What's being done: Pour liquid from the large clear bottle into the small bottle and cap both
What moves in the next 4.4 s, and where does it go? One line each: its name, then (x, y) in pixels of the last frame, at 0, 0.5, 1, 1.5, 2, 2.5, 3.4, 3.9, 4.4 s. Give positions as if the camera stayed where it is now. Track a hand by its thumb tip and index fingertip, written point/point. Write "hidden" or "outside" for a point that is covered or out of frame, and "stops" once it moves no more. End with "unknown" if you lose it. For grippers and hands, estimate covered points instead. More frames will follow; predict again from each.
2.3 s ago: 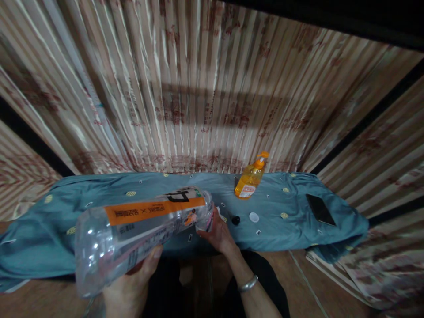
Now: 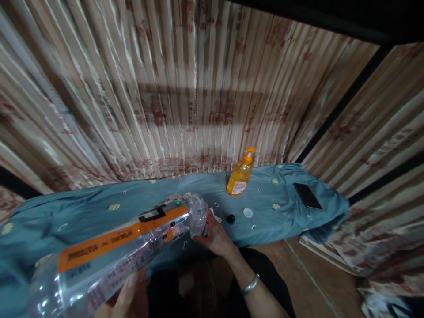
large clear bottle with orange label: hidden hidden (122, 255) (118, 260) (117, 261) (117, 263) (121, 257) hidden hidden

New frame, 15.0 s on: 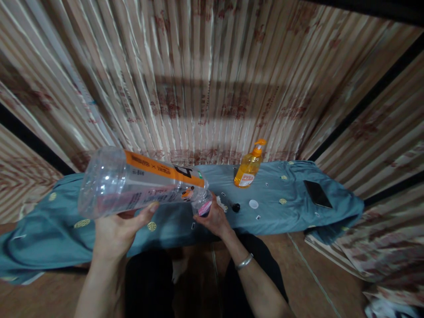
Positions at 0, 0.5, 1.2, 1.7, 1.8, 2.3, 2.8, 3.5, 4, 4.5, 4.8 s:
large clear bottle with orange label: (139, 183) (140, 184) (134, 184) (132, 185) (131, 185) (130, 184) (133, 182) (131, 184) (128, 179) (133, 177) (131, 177)
left hand: (159, 200)/(139, 178) (158, 201)/(143, 182) (154, 198)/(132, 175) (156, 200)/(133, 188) (156, 201)/(132, 191) (155, 201)/(131, 189) (156, 201)/(132, 184) (157, 200)/(132, 181) (156, 199)/(133, 192) (154, 196)/(136, 188) (156, 197)/(134, 188)

